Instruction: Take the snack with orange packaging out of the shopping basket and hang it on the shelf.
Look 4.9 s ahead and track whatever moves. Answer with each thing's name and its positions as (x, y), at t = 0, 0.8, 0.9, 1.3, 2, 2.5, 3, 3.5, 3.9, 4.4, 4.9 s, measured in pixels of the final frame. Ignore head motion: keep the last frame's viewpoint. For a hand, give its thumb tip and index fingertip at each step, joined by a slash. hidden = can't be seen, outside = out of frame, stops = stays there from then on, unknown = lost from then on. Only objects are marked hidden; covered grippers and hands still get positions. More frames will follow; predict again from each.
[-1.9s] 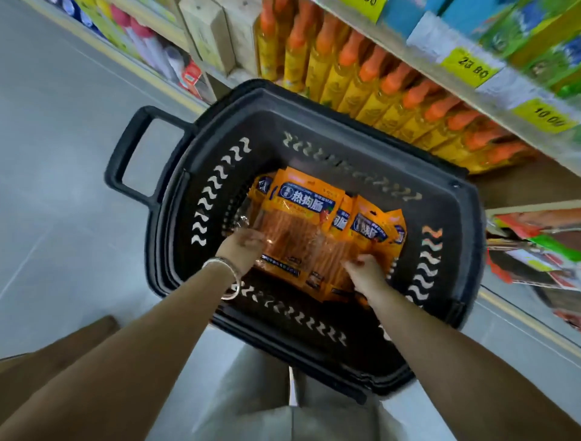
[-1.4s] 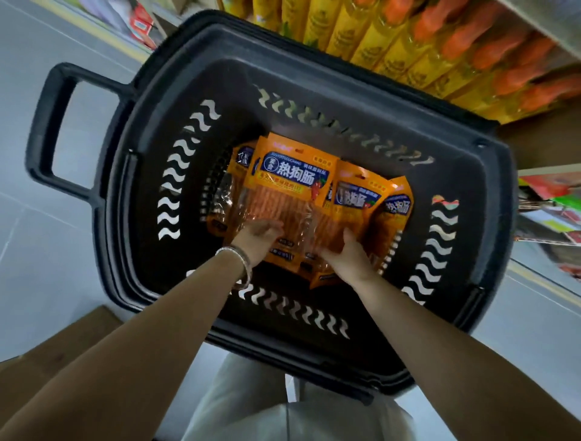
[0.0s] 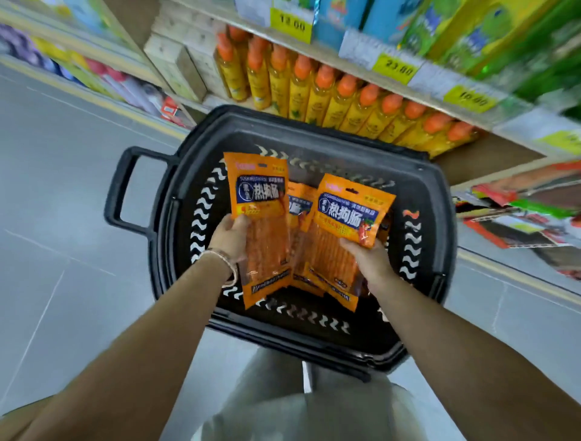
orange snack packet: (261, 227) outside outside hidden hidden hidden hidden hidden hidden hidden hidden
orange snack packet: (343, 239) outside hidden hidden hidden hidden hidden hidden hidden hidden hidden
left hand: (246, 216)/(245, 220) outside unknown
right hand: (339, 239)/(343, 235) outside unknown

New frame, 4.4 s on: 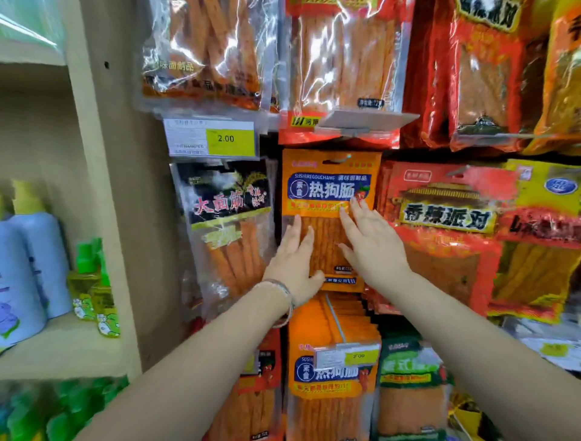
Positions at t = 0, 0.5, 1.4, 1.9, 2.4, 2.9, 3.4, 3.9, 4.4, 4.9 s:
orange snack packet: (329, 221) (314, 207) hidden hidden hidden hidden hidden hidden hidden (321, 213)
left hand: (320, 268)/(309, 222) (316, 249)/(303, 223) unknown
right hand: (344, 245)/(346, 209) (343, 224)/(336, 197) outside outside outside outside outside outside outside outside

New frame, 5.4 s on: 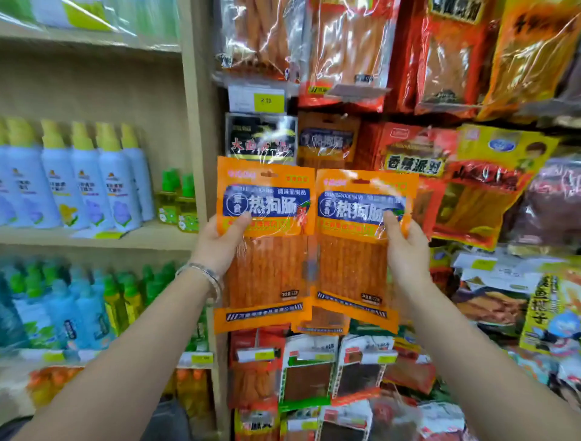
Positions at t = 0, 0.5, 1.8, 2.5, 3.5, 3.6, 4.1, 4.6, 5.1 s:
orange snack packet: (263, 244) (277, 194) (346, 182) (336, 175) (325, 166) (324, 178) stops
orange snack packet: (360, 248) (351, 181) hidden hidden hidden hidden hidden hidden hidden
left hand: (249, 211)/(247, 217) (267, 159)/(267, 166) (332, 133)/(323, 91) (324, 192)/(323, 158) (319, 208)/(323, 198) (313, 240)/(321, 233) outside outside outside
right hand: (389, 211)/(381, 230) (367, 143)/(361, 149) (378, 116)/(373, 128) (355, 175)/(374, 147) (338, 199)/(338, 190) (339, 226)/(340, 220) outside outside outside

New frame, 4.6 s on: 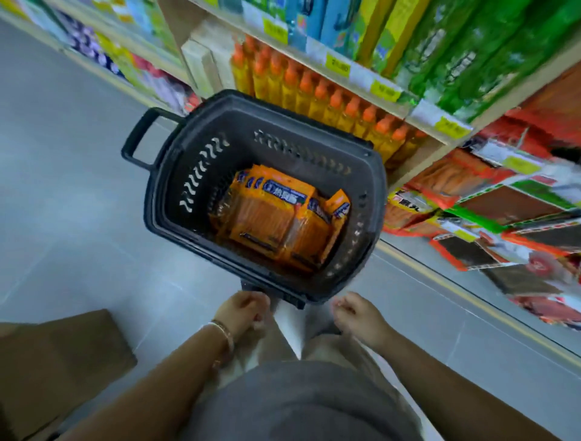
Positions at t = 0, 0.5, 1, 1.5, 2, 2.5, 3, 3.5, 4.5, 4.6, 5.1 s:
orange snack packet: (270, 216) (270, 216) (285, 218) (276, 205) (237, 204) (236, 186) (266, 150) outside hidden hidden hidden
orange snack packet: hidden hidden hidden hidden (276, 207) (281, 205) (348, 185) outside hidden hidden hidden
left hand: (257, 300)/(265, 301) (230, 204)/(237, 203) (237, 216)/(240, 221) (244, 205)/(239, 209) (226, 207)/(225, 213) (228, 198)/(226, 198) (256, 147)/(261, 155) outside/(532, 105) unknown
right hand: (332, 307)/(331, 309) (286, 219)/(289, 222) (286, 224)/(308, 231) (279, 213)/(288, 210) (270, 209)/(296, 219) (280, 214)/(293, 209) (360, 190)/(360, 193) outside unknown

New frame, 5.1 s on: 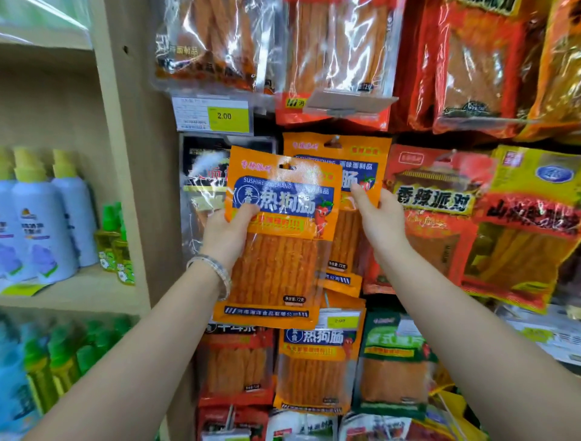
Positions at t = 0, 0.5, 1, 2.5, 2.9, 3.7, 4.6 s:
orange snack packet: (279, 238) (307, 243) (338, 226) (321, 195) (318, 201) hidden hidden
orange snack packet: (350, 215) (340, 150) hidden hidden hidden hidden hidden
left hand: (255, 201)/(254, 216) (295, 207)/(292, 216) (305, 147)/(302, 97) (310, 239)/(298, 203) (302, 280)/(311, 269) unknown
right hand: (354, 184)/(353, 193) (363, 184)/(360, 200) (378, 152)/(377, 174) (334, 213)/(331, 186) (340, 262)/(338, 249) outside outside

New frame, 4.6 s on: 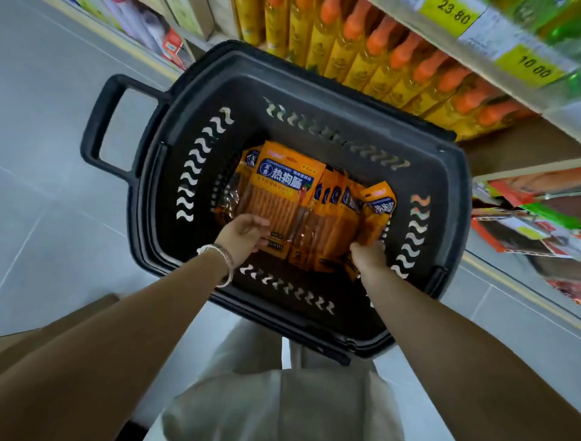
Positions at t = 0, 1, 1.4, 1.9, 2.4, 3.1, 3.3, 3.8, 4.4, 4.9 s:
orange snack packet: (278, 198) (260, 207) (258, 211) (255, 197) (308, 195) hidden hidden hidden hidden hidden
orange snack packet: (372, 223) (346, 214) (342, 221) (324, 216) (466, 261) hidden hidden hidden hidden hidden
left hand: (262, 230)/(269, 226) (258, 204)/(260, 204) (248, 204)/(257, 202) (261, 189)/(256, 198) (310, 205)/(302, 210) unknown
right hand: (353, 244)/(365, 245) (297, 236)/(300, 227) (335, 216)/(353, 230) (318, 235)/(326, 229) (469, 268)/(461, 255) unknown

